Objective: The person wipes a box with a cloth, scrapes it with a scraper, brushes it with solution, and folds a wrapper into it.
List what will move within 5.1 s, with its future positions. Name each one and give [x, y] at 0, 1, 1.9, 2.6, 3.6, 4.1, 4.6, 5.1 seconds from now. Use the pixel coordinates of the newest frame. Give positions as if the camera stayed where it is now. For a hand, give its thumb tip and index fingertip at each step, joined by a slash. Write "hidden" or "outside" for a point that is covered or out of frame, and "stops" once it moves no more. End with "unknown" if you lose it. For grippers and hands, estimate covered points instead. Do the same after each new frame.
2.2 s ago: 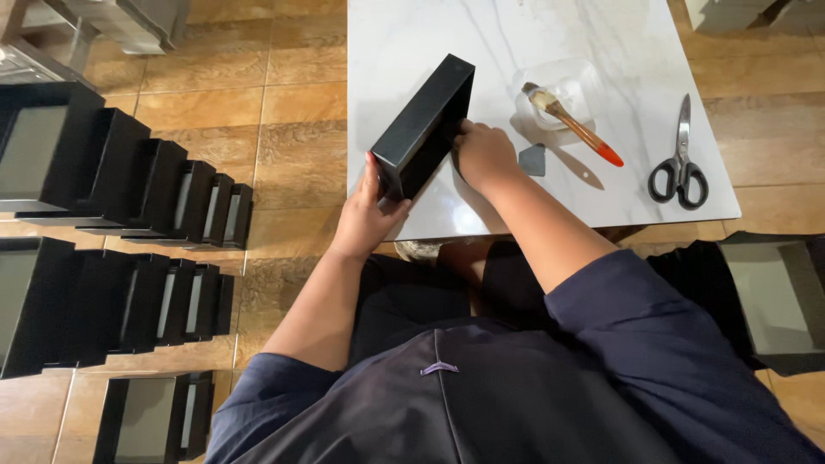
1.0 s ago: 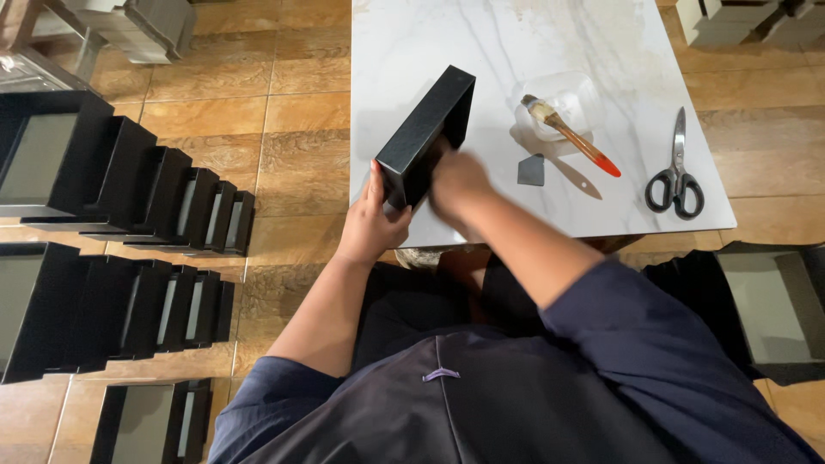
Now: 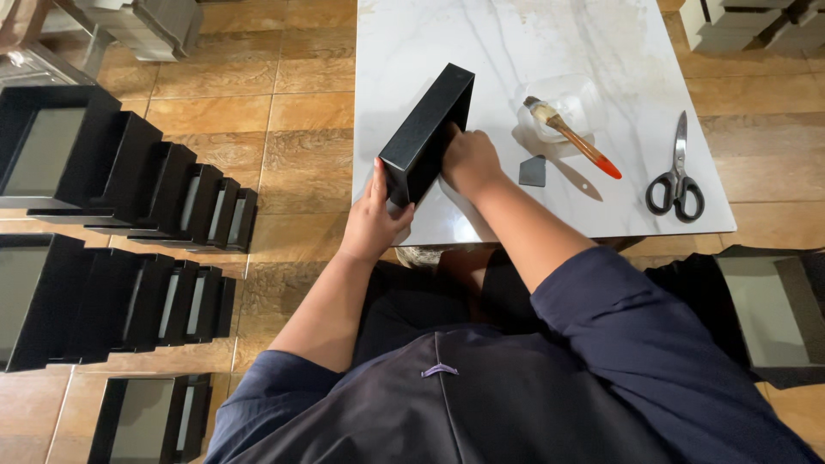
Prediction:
right hand: [454, 151]/[453, 147] [429, 208]/[425, 203] [414, 216]/[417, 219] [405, 220]/[415, 220] [435, 201]/[434, 203] [465, 164]/[469, 163] [460, 177]/[460, 177] [429, 215]/[426, 216]

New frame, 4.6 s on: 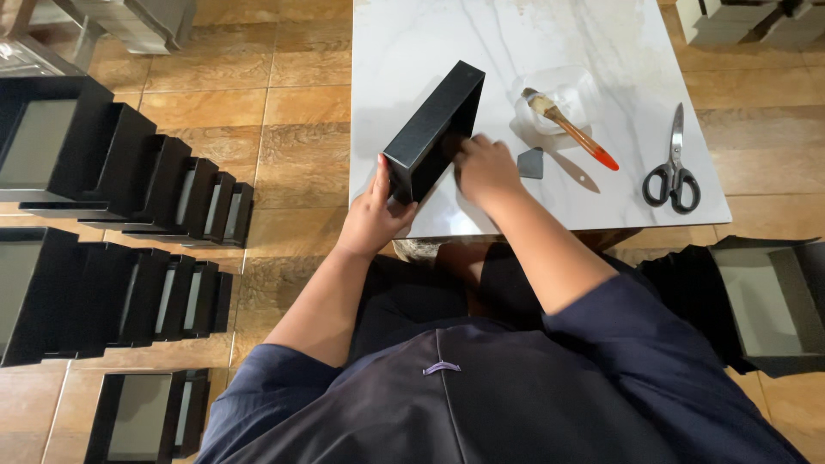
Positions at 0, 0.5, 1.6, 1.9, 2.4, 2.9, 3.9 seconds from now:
small gray scraper: [530, 162] [530, 162] [530, 162] [530, 162] [532, 163] [474, 198] [427, 182]
left hand: [414, 207]/[381, 155] [414, 209]/[379, 154] [416, 208]/[381, 156] [417, 207]/[381, 154] [420, 214]/[374, 153] [398, 183]/[383, 130] [404, 152]/[428, 123]
right hand: [458, 170]/[457, 170] [427, 208]/[423, 209] [439, 204]/[440, 211] [463, 181]/[458, 178] [516, 193]/[524, 183] [476, 202]/[481, 202] [429, 199]/[436, 195]

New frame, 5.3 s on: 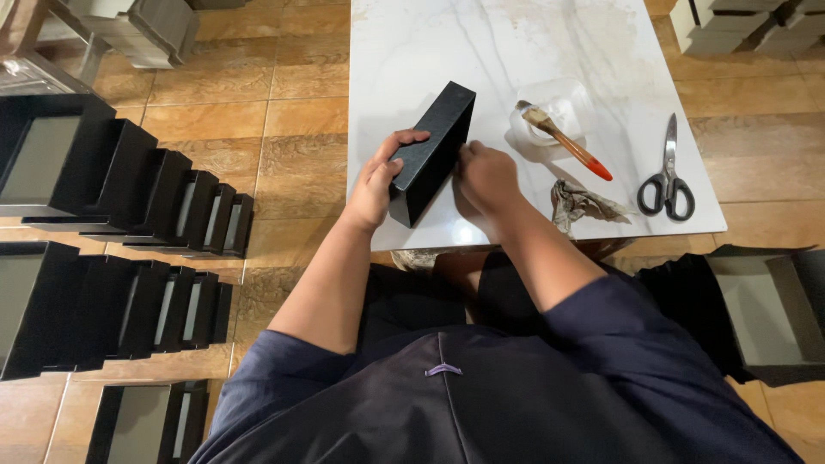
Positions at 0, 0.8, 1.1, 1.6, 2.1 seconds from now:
right hand: [462, 165]/[463, 159] [449, 163]/[459, 167] [427, 209]/[436, 206] [440, 182]/[443, 180] [440, 174]/[448, 180]

